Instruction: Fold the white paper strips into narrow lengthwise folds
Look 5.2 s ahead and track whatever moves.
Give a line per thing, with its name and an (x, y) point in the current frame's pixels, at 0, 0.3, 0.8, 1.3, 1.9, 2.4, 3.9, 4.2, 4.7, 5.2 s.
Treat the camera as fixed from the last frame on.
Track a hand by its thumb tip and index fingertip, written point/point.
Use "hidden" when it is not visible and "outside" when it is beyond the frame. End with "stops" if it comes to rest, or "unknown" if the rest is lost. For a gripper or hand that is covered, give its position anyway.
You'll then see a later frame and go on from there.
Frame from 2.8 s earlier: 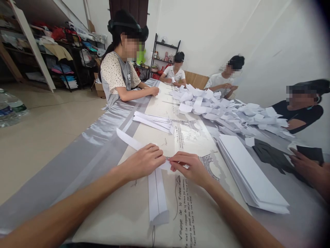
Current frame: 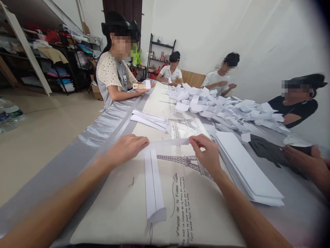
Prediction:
white paper strip: (168, 143) (167, 146) (189, 161) (166, 150) (158, 148) (146, 158) (178, 173) (178, 176) (175, 172) (172, 173)
left hand: (147, 144)/(146, 147) (145, 144)/(144, 147) (162, 157)/(161, 161) (145, 142)/(142, 145) (137, 140)/(137, 138) (151, 152)/(148, 157) (157, 159)/(159, 154) (158, 159)/(160, 154) (153, 152)/(155, 151) (153, 154)/(155, 149)
right hand: (192, 141)/(188, 142) (197, 139)/(195, 134) (166, 156)/(163, 160) (184, 148)/(180, 151) (183, 147)/(183, 150) (175, 154)/(177, 158) (172, 157)/(164, 150) (165, 162)/(158, 151) (160, 171)/(156, 154) (168, 168)/(155, 153)

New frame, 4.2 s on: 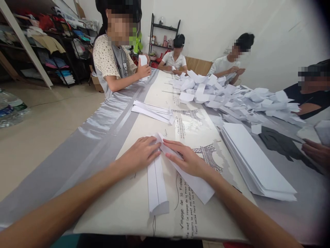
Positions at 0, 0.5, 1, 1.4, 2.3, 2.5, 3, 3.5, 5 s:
white paper strip: (181, 169) (178, 165) (175, 166) (177, 166) (170, 166) stops
folded white paper strip with center seam: (156, 179) (156, 179) (156, 179) (156, 179) (143, 174) stops
left hand: (160, 152)/(162, 147) (154, 144)/(157, 143) (154, 146)/(157, 142) (155, 147)/(159, 143) (154, 144)/(152, 141) (153, 144)/(151, 142) (154, 144)/(149, 143) (155, 145)/(149, 143) (157, 148)/(150, 141)
right hand: (167, 155)/(160, 143) (162, 164)/(158, 147) (171, 161)/(157, 145) (165, 161)/(160, 146) (163, 163)/(155, 154) (159, 169)/(156, 152) (165, 167)/(156, 154) (166, 167)/(154, 160) (167, 175)/(159, 158)

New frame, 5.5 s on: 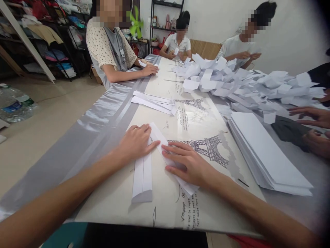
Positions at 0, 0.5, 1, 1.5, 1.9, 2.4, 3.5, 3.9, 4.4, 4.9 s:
white paper strip: (170, 158) (168, 154) (168, 155) (169, 158) (170, 157) (172, 158) (167, 137) (164, 145) (166, 145) (167, 145)
folded white paper strip with center seam: (143, 167) (143, 167) (143, 167) (143, 167) (143, 167) (143, 170) (138, 178) stops
left hand: (158, 141)/(151, 131) (165, 147)/(151, 130) (166, 148)/(152, 131) (166, 148)/(153, 134) (165, 145)/(153, 135) (149, 134)/(152, 127) (153, 137)/(153, 141) (156, 148)/(154, 151) (155, 140)/(153, 143) (156, 139)/(153, 142)
right hand: (168, 169)/(162, 155) (173, 177)/(162, 168) (180, 181)/(161, 171) (184, 213)/(177, 189) (176, 167)/(174, 159) (165, 151)/(167, 148) (181, 140)/(176, 144) (175, 150)/(175, 154) (175, 145)/(176, 149) (176, 145)/(170, 145)

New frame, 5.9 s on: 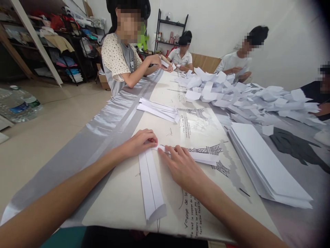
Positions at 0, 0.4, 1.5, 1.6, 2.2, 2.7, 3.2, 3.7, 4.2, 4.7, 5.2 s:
white paper strip: (185, 154) (184, 155) (173, 156) (175, 157) (175, 160) (175, 159) stops
folded white paper strip with center seam: (150, 178) (150, 178) (150, 178) (150, 178) (141, 156) (143, 155) (146, 151) stops
left hand: (157, 143)/(155, 145) (156, 144)/(156, 146) (154, 136)/(153, 139) (157, 143)/(154, 148) (168, 151)/(160, 142) (170, 151)/(159, 143) (176, 159)/(161, 139) (176, 159)/(164, 142) (181, 167)/(166, 146) (185, 171)/(167, 146) (183, 169)/(168, 146)
right hand: (176, 160)/(160, 151) (173, 160)/(159, 151) (169, 156)/(159, 153) (168, 156)/(158, 153) (175, 158)/(165, 150) (179, 162)/(176, 157) (181, 166)/(175, 158) (182, 166)/(178, 157) (190, 176)/(185, 165) (191, 176)/(184, 166) (196, 184)/(195, 190)

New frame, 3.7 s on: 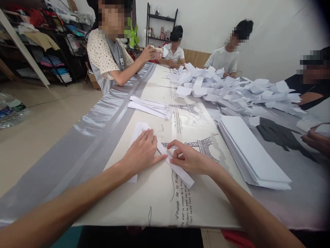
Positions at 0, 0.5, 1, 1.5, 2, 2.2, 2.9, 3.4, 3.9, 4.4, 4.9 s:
white paper strip: (167, 154) (167, 154) (166, 154) (166, 153) (166, 154) (166, 154) (165, 154) (166, 150) (166, 138) (162, 144) (160, 142)
left hand: (167, 155)/(155, 139) (172, 162)/(157, 142) (175, 165)/(158, 143) (173, 164)/(159, 142) (174, 164)/(159, 141) (174, 166)/(158, 141) (164, 151)/(155, 145) (154, 142)/(152, 144) (152, 130)/(147, 126) (159, 135)/(154, 146) (158, 134)/(153, 144)
right hand: (172, 161)/(169, 153) (180, 170)/(175, 160) (181, 170)/(174, 161) (185, 177)/(185, 182) (185, 181)/(186, 186) (188, 184)/(186, 184) (179, 174)/(181, 174) (175, 159)/(176, 158) (171, 140)/(174, 151) (165, 138)/(171, 151) (157, 145)/(161, 151)

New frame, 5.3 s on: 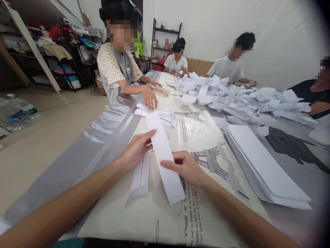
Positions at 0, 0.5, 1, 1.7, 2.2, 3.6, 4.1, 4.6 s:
white paper strip: (164, 154) (163, 156) (155, 150) (147, 143) (149, 136) (158, 163) stops
left hand: (158, 130)/(159, 139) (164, 137)/(166, 145) (152, 127)/(155, 132) (150, 126)/(154, 133) (161, 135)/(166, 142) (158, 149)/(160, 142) (157, 147)/(158, 140) (156, 146)/(157, 139)
right hand: (162, 162)/(167, 172) (163, 165)/(167, 174) (163, 180)/(161, 185) (166, 167)/(158, 185) (167, 157)/(164, 162) (164, 196)/(151, 190) (161, 199)/(155, 201) (160, 199)/(157, 199)

